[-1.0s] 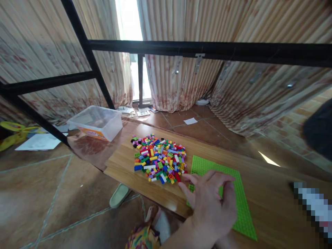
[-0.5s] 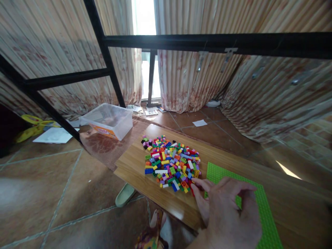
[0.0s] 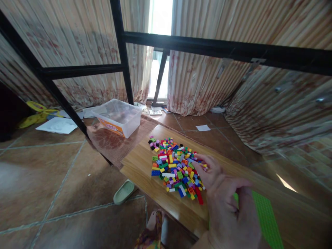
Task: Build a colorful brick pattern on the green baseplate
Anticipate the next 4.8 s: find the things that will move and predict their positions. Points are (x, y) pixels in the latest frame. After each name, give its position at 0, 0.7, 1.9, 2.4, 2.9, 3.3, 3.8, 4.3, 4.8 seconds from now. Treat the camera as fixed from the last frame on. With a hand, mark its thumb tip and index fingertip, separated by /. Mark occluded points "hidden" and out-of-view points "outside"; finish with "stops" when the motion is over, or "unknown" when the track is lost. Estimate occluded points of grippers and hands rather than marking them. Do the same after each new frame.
gray building brick: (200, 161) hidden (259, 210) (253, 206) (253, 201) (248, 203) (239, 200) (235, 194) (234, 193)
left hand: (246, 186)/(261, 189) (219, 173)/(222, 166) (231, 178)/(226, 176) (182, 160)/(181, 156) (202, 166)/(205, 164) (225, 196)/(228, 186) (217, 187)/(222, 183) (219, 191)/(227, 185) (221, 194)/(230, 188)
right hand: (195, 162)/(195, 156) (222, 173)/(220, 165) (271, 206)/(262, 198) (262, 203)/(258, 197) (263, 205)/(258, 199) (260, 208)/(252, 200) (250, 206)/(242, 202) (245, 198)/(237, 195) (245, 198)/(237, 195)

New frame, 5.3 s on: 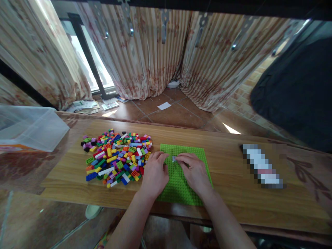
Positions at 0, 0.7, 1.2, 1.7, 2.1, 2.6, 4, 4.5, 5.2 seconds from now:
left hand: (164, 166)/(170, 157) (164, 166)/(174, 158) (166, 166)/(175, 158) (167, 168)/(173, 159) (167, 167)/(173, 158) (165, 164)/(171, 157) (171, 172)/(178, 163) (171, 174)/(178, 164) (158, 160)/(161, 151)

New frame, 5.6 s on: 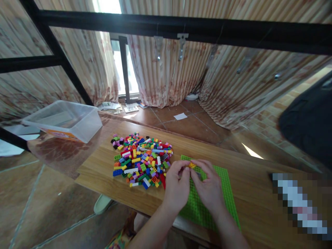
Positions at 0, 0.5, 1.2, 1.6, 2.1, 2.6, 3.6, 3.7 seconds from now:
yellow building brick: (192, 165) (201, 168) (207, 176) (209, 176) (206, 175) (204, 175) (207, 177) (207, 177)
left hand: (187, 169)/(192, 165) (203, 172)/(202, 169) (193, 174)/(200, 171) (197, 182)/(205, 175) (195, 184)/(203, 175) (194, 183)/(203, 175) (187, 172)/(195, 166) (186, 173)/(195, 167)
right hand: (191, 169)/(190, 162) (202, 174)/(201, 163) (208, 179)/(201, 172) (208, 178)/(204, 163) (209, 174)/(206, 174) (207, 174)/(204, 175) (200, 177)/(197, 174) (200, 177)/(196, 174)

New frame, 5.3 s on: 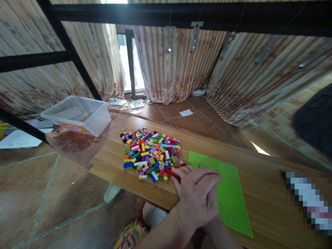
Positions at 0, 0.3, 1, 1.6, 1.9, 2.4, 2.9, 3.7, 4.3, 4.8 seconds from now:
long red building brick: hidden hidden (229, 159) (220, 163) (216, 167) (211, 168) (207, 174) (202, 178) stops

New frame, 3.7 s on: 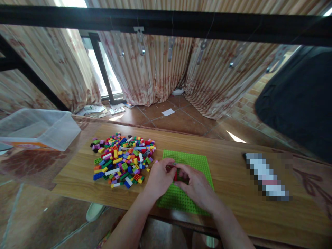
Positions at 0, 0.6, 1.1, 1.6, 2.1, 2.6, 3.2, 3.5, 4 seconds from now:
right hand: (178, 182)/(174, 168) (176, 182)/(174, 171) (176, 182)/(175, 172) (177, 182)/(175, 175) (179, 182)/(176, 176) (176, 181)/(174, 175) (177, 181)/(175, 176) stops

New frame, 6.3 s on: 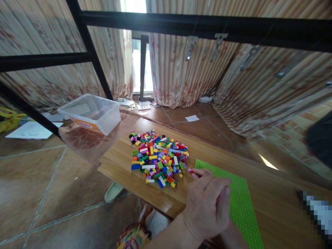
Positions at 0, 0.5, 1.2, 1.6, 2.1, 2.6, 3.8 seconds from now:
long light blue brick: (175, 151) (175, 151) (175, 152) (173, 156) (193, 148) (207, 161) (213, 192)
small red building brick: hidden hidden hidden hidden (188, 155) (198, 169) (191, 170)

